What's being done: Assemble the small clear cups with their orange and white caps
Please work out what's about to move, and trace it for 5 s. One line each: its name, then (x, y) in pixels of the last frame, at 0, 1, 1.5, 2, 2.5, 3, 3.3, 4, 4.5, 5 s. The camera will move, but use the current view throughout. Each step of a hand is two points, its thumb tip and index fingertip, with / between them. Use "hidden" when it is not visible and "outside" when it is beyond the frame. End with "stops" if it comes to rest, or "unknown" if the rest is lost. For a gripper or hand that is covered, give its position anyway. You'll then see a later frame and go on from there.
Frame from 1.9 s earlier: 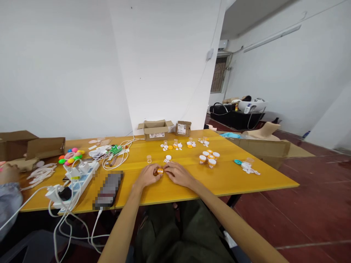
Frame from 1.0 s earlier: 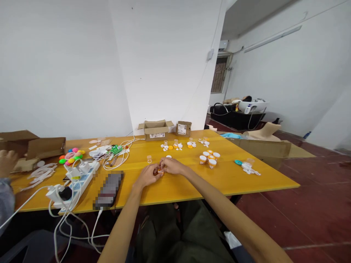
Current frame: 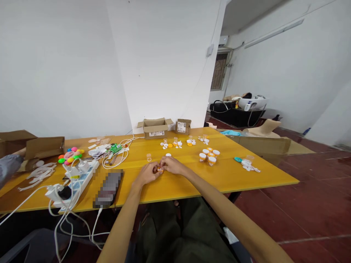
right hand: (163, 168)/(161, 171) (166, 163)/(163, 165) (168, 162)/(164, 163) (164, 171)/(163, 174) (166, 170)/(165, 172) (165, 168)/(164, 171) (165, 168)/(162, 171) (165, 169)/(162, 172) stops

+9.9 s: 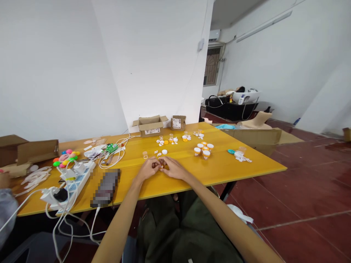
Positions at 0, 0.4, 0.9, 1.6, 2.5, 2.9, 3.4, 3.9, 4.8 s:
white round cap: (165, 152) (165, 152) (165, 152) (165, 152) (165, 152) (164, 152) (168, 154) (166, 159) (163, 164)
left hand: (159, 166)/(161, 169) (159, 166)/(160, 169) (158, 167)/(160, 169) (157, 165)/(158, 166) (144, 156)/(143, 149) (148, 159)/(150, 153) (157, 165)/(157, 157) (162, 169)/(161, 168) (164, 169)/(164, 165)
right hand: (160, 170)/(157, 164) (160, 169)/(157, 164) (160, 170)/(157, 164) (158, 169)/(157, 164) (166, 161)/(163, 157) (164, 156)/(161, 154) (167, 155)/(168, 157) (166, 159)/(168, 162) (163, 166)/(162, 164)

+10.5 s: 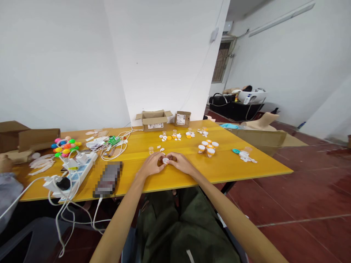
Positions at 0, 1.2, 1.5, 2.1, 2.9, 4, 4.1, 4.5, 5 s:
left hand: (164, 164)/(165, 161) (164, 164)/(165, 161) (164, 164)/(165, 161) (165, 164)/(165, 161) (164, 163)/(164, 159) (151, 156)/(155, 150) (151, 156)/(155, 151) (151, 158)/(157, 152) (162, 161)/(165, 156)
right hand: (165, 162)/(164, 161) (166, 162)/(164, 161) (166, 162)/(164, 160) (165, 163)/(164, 160) (169, 154)/(166, 153) (160, 150)/(156, 150) (159, 152)/(156, 150) (162, 152)/(159, 152) (165, 151)/(163, 152)

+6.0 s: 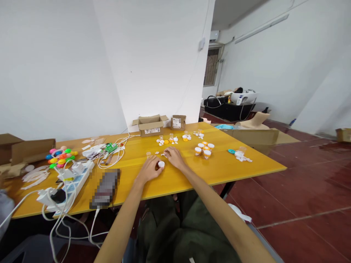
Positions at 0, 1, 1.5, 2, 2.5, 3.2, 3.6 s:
white round cap: (161, 164) (161, 164) (164, 160) (164, 160) (165, 159) (165, 159) (168, 159)
right hand: (164, 154)/(162, 155) (160, 164)/(162, 167) (163, 157)/(167, 162) (163, 158)/(167, 162) (164, 158)/(167, 161) (164, 159)/(166, 161) (168, 161)/(165, 163)

